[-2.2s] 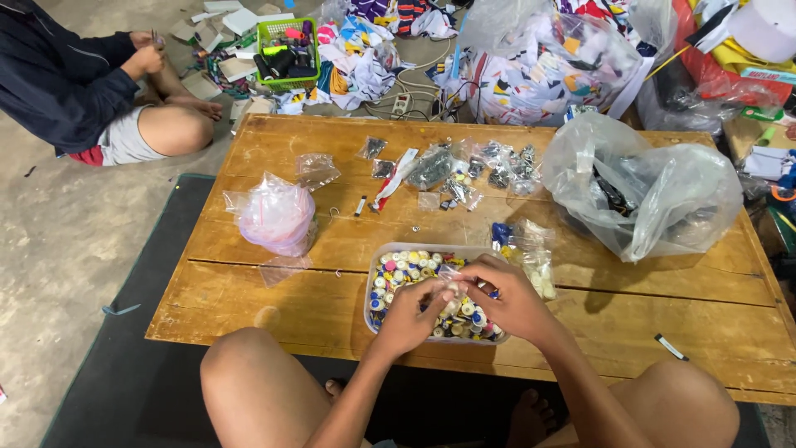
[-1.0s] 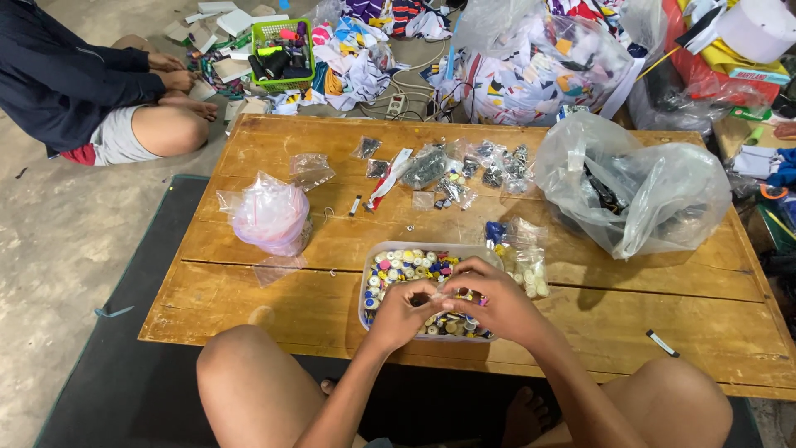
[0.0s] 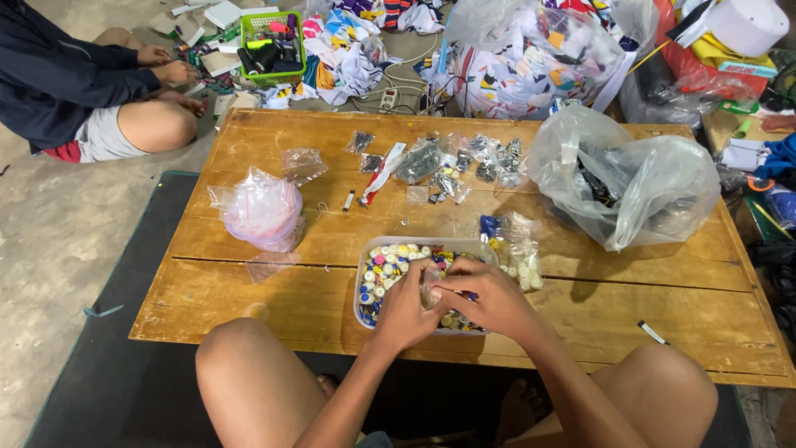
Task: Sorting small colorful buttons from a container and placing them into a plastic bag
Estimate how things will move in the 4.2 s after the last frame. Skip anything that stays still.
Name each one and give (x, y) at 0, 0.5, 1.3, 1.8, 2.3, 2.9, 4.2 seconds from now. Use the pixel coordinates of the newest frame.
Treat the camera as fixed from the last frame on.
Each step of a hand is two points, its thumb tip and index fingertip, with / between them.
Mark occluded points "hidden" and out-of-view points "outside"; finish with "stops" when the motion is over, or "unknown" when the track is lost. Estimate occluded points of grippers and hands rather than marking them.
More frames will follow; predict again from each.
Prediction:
small clear plastic bag of white buttons: (432, 289) (437, 278) (421, 274) (425, 283) (426, 287) (420, 286) (414, 277)
left hand: (445, 304)/(436, 271) (459, 293)/(443, 264) (438, 283)/(431, 253) (440, 287)/(436, 262) (442, 292)/(438, 268) (438, 291)/(435, 265) (428, 277)/(424, 259)
right hand: (440, 290)/(427, 283) (471, 277)/(457, 258) (490, 299)/(482, 294) (483, 287)/(474, 280) (483, 272)/(470, 260) (474, 281)/(467, 273) (450, 280)/(443, 277)

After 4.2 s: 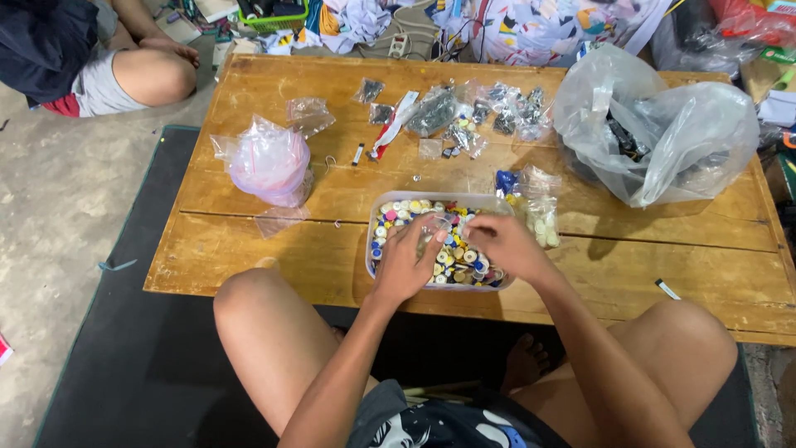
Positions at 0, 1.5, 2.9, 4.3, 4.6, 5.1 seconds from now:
small clear plastic bag of white buttons: (430, 234) (395, 222) (406, 220) (442, 246) (446, 239) (447, 237)
left hand: (445, 234)/(441, 215) (398, 218)/(407, 210) (416, 215)/(413, 203) (456, 263)/(457, 223) (453, 256)/(452, 242) (457, 253)/(456, 250)
right hand: (467, 238)/(459, 235) (471, 197)/(461, 231) (433, 240)/(433, 234) (461, 240)/(451, 243) (474, 242)/(458, 234) (475, 235)/(460, 233)

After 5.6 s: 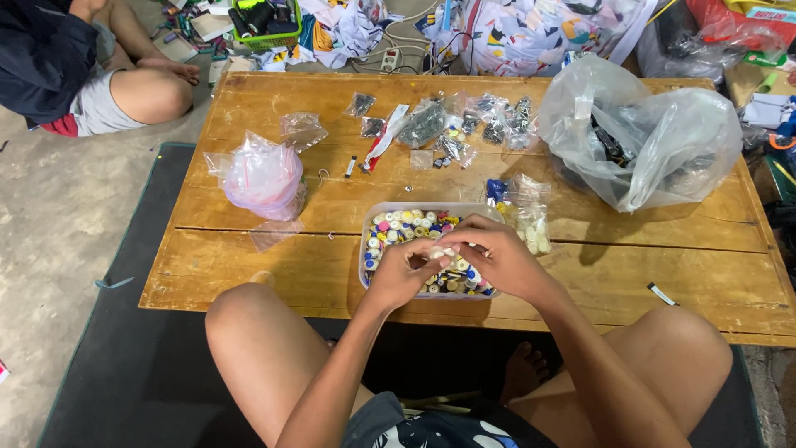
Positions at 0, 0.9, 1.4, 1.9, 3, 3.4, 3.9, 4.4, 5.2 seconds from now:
small clear plastic bag of white buttons: (440, 253) (435, 245) (410, 237) (402, 241) (445, 260) (437, 259) (448, 251) (457, 256) (446, 257)
left hand: (447, 262)/(453, 250) (456, 263)/(451, 232) (430, 235)/(427, 226) (421, 233)/(423, 225) (453, 270)/(449, 249) (457, 272)/(453, 246) (460, 275)/(453, 253) (462, 281)/(462, 248) (459, 279)/(455, 252)
right hand: (458, 244)/(439, 242) (452, 242)/(440, 239) (462, 264)/(446, 263) (461, 259)/(452, 260) (466, 249)/(459, 247) (460, 261)/(454, 262) (471, 249)/(462, 248) (472, 258)/(465, 253) (459, 264)/(455, 254)

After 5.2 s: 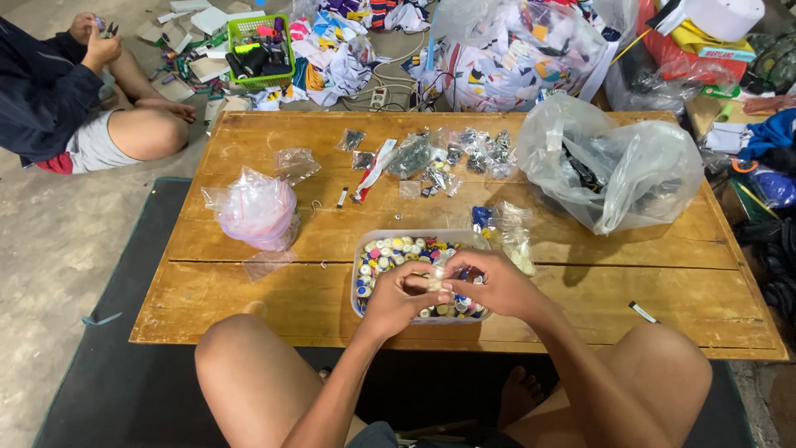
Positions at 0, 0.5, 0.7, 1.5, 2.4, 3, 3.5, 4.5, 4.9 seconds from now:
small clear plastic bag of white buttons: (435, 277) (434, 277) (435, 276) (437, 271) (431, 273) (393, 257) (393, 261) (396, 267) (419, 273)
left hand: (448, 299)/(444, 273) (444, 287)/(439, 268) (437, 287)/(441, 265) (437, 288)/(433, 293) (444, 284)/(433, 255) (412, 254)/(404, 245) (405, 265)/(398, 244) (413, 263)/(406, 250) (427, 282)/(419, 260)
right hand: (447, 284)/(443, 274) (450, 282)/(447, 277) (451, 280)/(449, 277) (449, 268)/(441, 264) (446, 269)/(432, 255) (445, 275)/(432, 256) (447, 262)/(441, 263) (444, 265)/(435, 258) (446, 261)/(437, 249)

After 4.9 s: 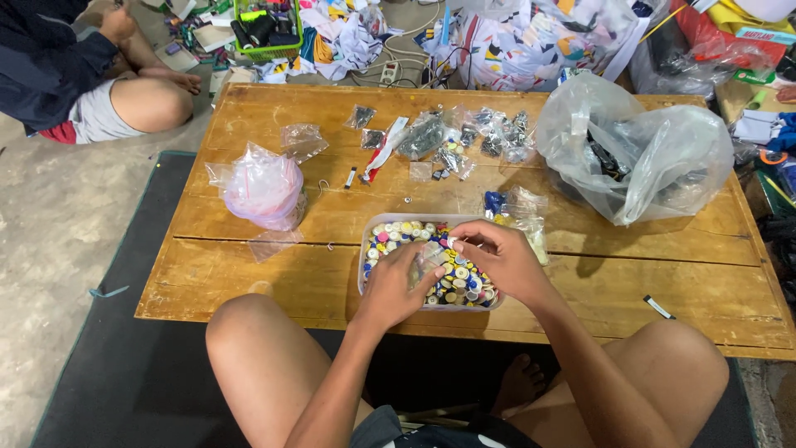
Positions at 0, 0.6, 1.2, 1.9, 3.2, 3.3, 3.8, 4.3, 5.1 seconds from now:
small clear plastic bag of white buttons: (429, 260) (424, 263) (395, 242) (385, 241) (422, 251) (422, 252) (420, 256) (433, 261) (428, 262)
left hand: (438, 270)/(430, 246) (434, 271)/(437, 256) (401, 237)/(410, 234) (394, 232)/(395, 224) (435, 259)/(421, 240) (435, 260)/(422, 241) (429, 263)/(422, 241) (441, 275)/(434, 265) (430, 271)/(440, 252)
right hand: (458, 249)/(450, 236) (467, 250)/(458, 241) (485, 258)/(471, 246) (442, 245)/(434, 236) (437, 239)/(435, 230) (436, 243)/(434, 233) (431, 257)/(426, 248) (453, 258)/(443, 255) (449, 266)/(443, 259)

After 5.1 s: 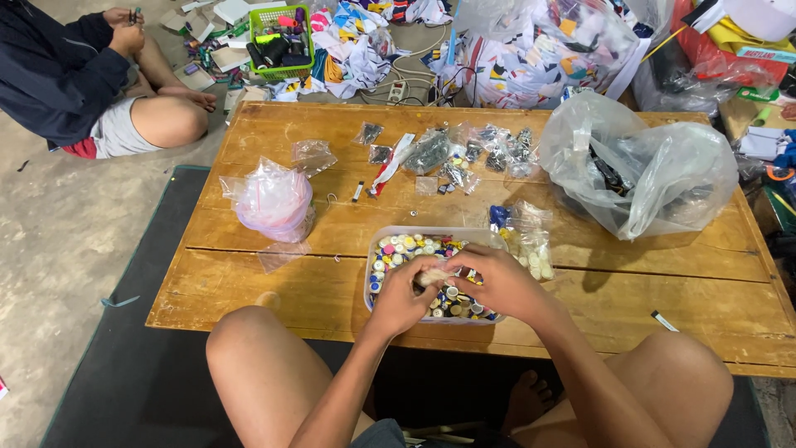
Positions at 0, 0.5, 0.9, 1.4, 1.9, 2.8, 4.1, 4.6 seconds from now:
left hand: (436, 284)/(446, 265) (444, 283)/(446, 269) (454, 291)/(429, 299) (442, 278)/(448, 272) (442, 283)/(440, 284) (445, 280)/(446, 276) (442, 290)/(443, 280) (450, 283)/(451, 287)

